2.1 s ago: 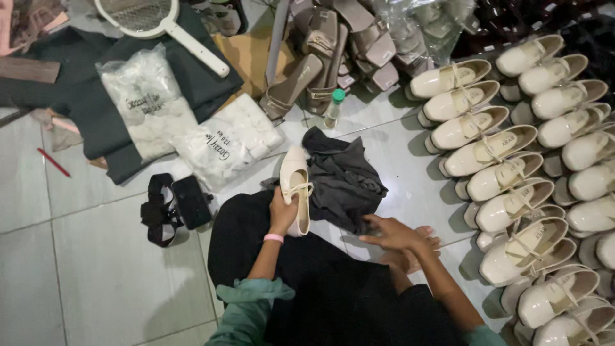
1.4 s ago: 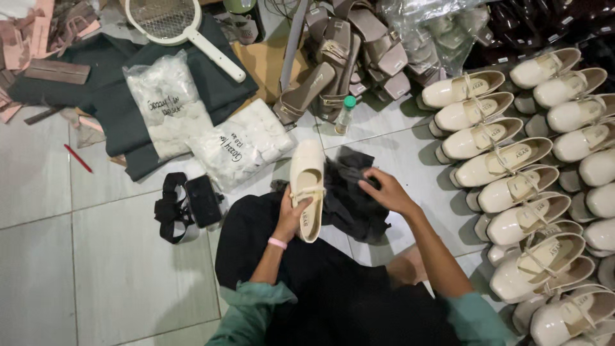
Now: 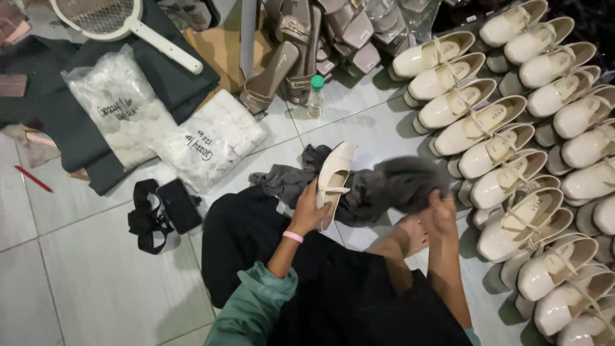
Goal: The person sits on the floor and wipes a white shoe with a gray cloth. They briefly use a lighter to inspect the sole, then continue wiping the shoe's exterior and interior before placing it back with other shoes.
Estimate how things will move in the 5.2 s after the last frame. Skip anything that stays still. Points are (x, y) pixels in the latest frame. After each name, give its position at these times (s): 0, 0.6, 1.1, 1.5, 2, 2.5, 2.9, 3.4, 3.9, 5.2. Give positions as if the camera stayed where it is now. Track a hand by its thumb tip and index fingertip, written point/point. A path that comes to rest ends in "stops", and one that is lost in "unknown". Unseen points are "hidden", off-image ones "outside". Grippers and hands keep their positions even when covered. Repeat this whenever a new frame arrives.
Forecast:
cream-white strap shoe: (332, 183) (312, 175) (284, 162) (285, 159) (334, 156) (359, 163) (354, 164) (373, 161) (385, 164) (391, 166)
gray cloth: (370, 190) (353, 172) (334, 169) (339, 174) (391, 177) (385, 182) (369, 186) (338, 179) (330, 178) (330, 175)
small clear bottle with green cap: (315, 97) (315, 97) (316, 93) (331, 109) (508, 188) (433, 147) (389, 140) stops
left hand: (332, 203)/(319, 174) (303, 189)/(293, 167) (283, 175)/(285, 158) (280, 173)/(292, 148) (324, 177)/(327, 149) (344, 183)/(352, 154) (347, 175)/(365, 163) (358, 169)/(373, 170) (367, 167)/(382, 165) (369, 168)/(395, 181)
right hand: (440, 189)/(428, 173) (354, 99)/(348, 102) (314, 98)/(319, 78) (333, 107)/(347, 102) (496, 179)/(490, 166) (461, 143)/(485, 143) (403, 156)/(408, 147) (382, 244)/(372, 223) (395, 239)/(377, 218) (402, 236)/(391, 218)

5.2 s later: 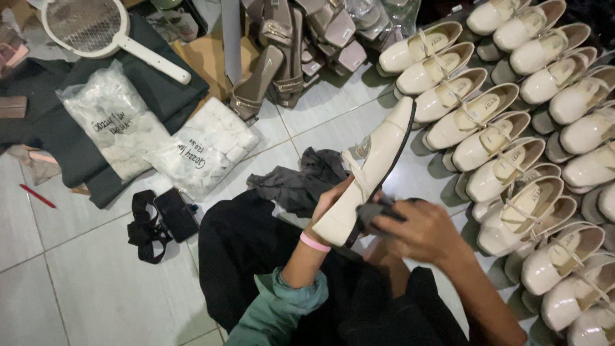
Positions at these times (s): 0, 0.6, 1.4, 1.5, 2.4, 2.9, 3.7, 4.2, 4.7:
cream-white strap shoe: (370, 173) (374, 187) (394, 210) (389, 217) (381, 230) (372, 228) (377, 233) (390, 224) (387, 224)
gray cloth: (312, 185) (322, 184) (326, 188) (323, 189) (327, 190) stops
left hand: (349, 177)/(375, 188) (358, 197)/(371, 172) (375, 238)/(367, 178) (370, 248)/(376, 183) (357, 259)/(370, 199) (338, 243)/(375, 214) (350, 249)/(383, 212) (346, 223)/(380, 187) (341, 215)/(380, 187)
right hand: (388, 243)/(374, 226) (434, 184)/(429, 179) (434, 214)/(441, 203) (427, 221)/(430, 210) (443, 204)/(443, 191) (433, 222)/(429, 205) (409, 234)/(413, 216) (433, 197)/(431, 182) (417, 222)/(412, 216)

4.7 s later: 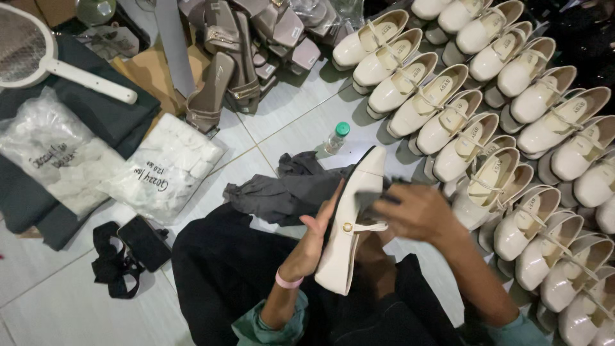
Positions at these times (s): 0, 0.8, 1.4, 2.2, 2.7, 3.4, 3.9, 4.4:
cream-white strap shoe: (352, 219) (353, 208) (346, 211) (335, 197) (266, 206) (225, 224) (226, 233) (220, 212)
gray cloth: (293, 192) (292, 192) (289, 193) (285, 197) (310, 193) (328, 204) (321, 197) (317, 197)
small clear bottle with green cap: (335, 138) (335, 138) (335, 138) (335, 138) (314, 146) (317, 164) (348, 174) (294, 157)
left hand: (304, 219)/(342, 182) (319, 236)/(336, 177) (307, 221)/(332, 176) (297, 209)/(318, 172) (229, 217)/(246, 183) (188, 252)/(196, 202) (176, 254)/(196, 205) (180, 239)/(191, 183)
right hand: (384, 209)/(377, 205) (393, 191)/(386, 180) (382, 204)/(363, 184) (359, 266)/(338, 251) (330, 141)/(340, 127) (314, 139)/(336, 126) (276, 140)/(296, 125) (349, 151)/(358, 145)

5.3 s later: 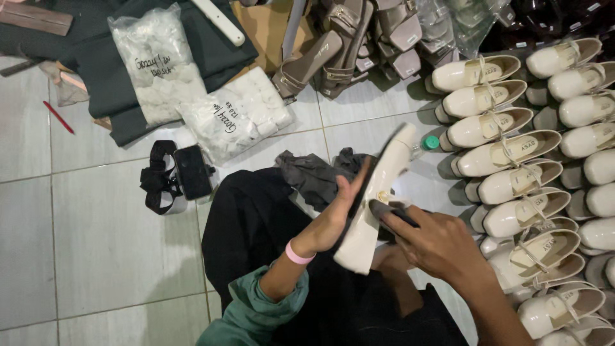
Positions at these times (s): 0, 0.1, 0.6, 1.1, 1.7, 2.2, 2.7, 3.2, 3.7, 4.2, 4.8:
cream-white strap shoe: (377, 197) (377, 190) (384, 190) (373, 183) (341, 167) (360, 192) (370, 198) (365, 197) (304, 160) (110, 205) outside
gray cloth: (327, 180) (326, 178) (328, 179) (330, 184) (367, 187) (326, 182) (320, 180) (315, 177) (371, 158) (272, 107) (216, 201)
left hand: (341, 178)/(371, 158) (341, 182)/(366, 154) (343, 193)/(367, 157) (345, 166)/(358, 149) (321, 171)/(329, 150) (333, 168)/(369, 168) (345, 173)/(384, 176) (339, 171)/(370, 171) (276, 164)/(302, 142) (68, 220)/(83, 187) outside
right hand: (397, 248)/(384, 222) (390, 259)/(374, 239) (387, 269)/(370, 244) (387, 281)/(373, 265) (371, 253)/(384, 248) (370, 255)/(387, 250) (376, 249)/(387, 245) (384, 228)/(387, 225) (328, 173)/(325, 161) (213, 145)/(210, 132) (136, 304)/(140, 299)

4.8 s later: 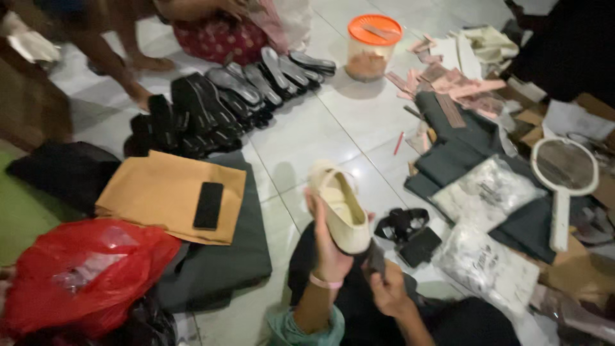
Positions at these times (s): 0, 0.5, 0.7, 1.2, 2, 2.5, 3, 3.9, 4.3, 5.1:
cream-white strap shoe: (339, 207) (323, 211) (328, 210) (327, 197) (271, 253) (260, 249) (531, 308) outside outside outside
gray cloth: (376, 261) (388, 264) (384, 266) (373, 256) hidden hidden (404, 295) stops
green lighter: hidden hidden hidden hidden outside (316, 148) outside outside outside outside
left hand: (318, 202)/(327, 183) (317, 232)/(294, 208) (337, 253)/(304, 220) (341, 216)/(305, 190) (251, 244)/(251, 238) (257, 234)/(259, 225) (527, 342)/(517, 299) outside outside outside
right hand: (370, 265)/(366, 263) (376, 267)/(380, 266) (375, 271)/(381, 269) (369, 273)/(368, 265) outside (313, 159)/(321, 147) outside outside outside outside

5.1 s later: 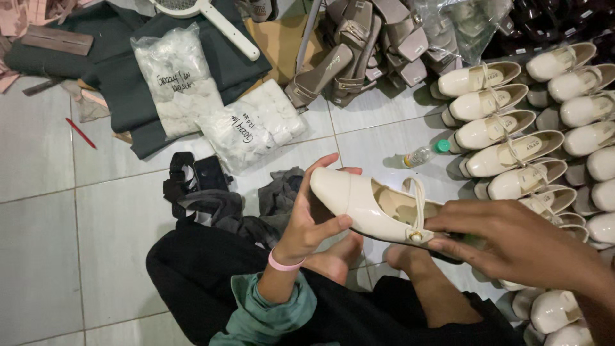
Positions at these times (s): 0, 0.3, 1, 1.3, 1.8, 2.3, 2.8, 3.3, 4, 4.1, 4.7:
cream-white strap shoe: (380, 209) (380, 211) (376, 203) (323, 200) (306, 223) (321, 272) (346, 269) (346, 267) (357, 266) (348, 268) (347, 208)
green lighter: (466, 237) (456, 236) (434, 234) (424, 233) (422, 247) (407, 259) hidden hidden (398, 248) (406, 247) (410, 235)
left hand: (351, 221)/(335, 154) (344, 226)/(335, 161) (387, 257)/(382, 201) (362, 249)/(337, 185) (376, 258)/(342, 205) (393, 255)/(352, 220) (373, 249)/(367, 230) (388, 269)/(366, 228) (383, 260)/(380, 226) (391, 277)/(368, 218) (379, 240)/(354, 176)
right hand: (435, 251)/(430, 232) (446, 256)/(433, 232) (410, 212)/(390, 190) (392, 238)/(394, 204) (390, 253)/(391, 221) (406, 237)/(407, 276) (405, 235)/(415, 272) (401, 238)/(410, 273) (405, 227)/(403, 263) (415, 221)/(397, 256) (385, 247)/(372, 222)

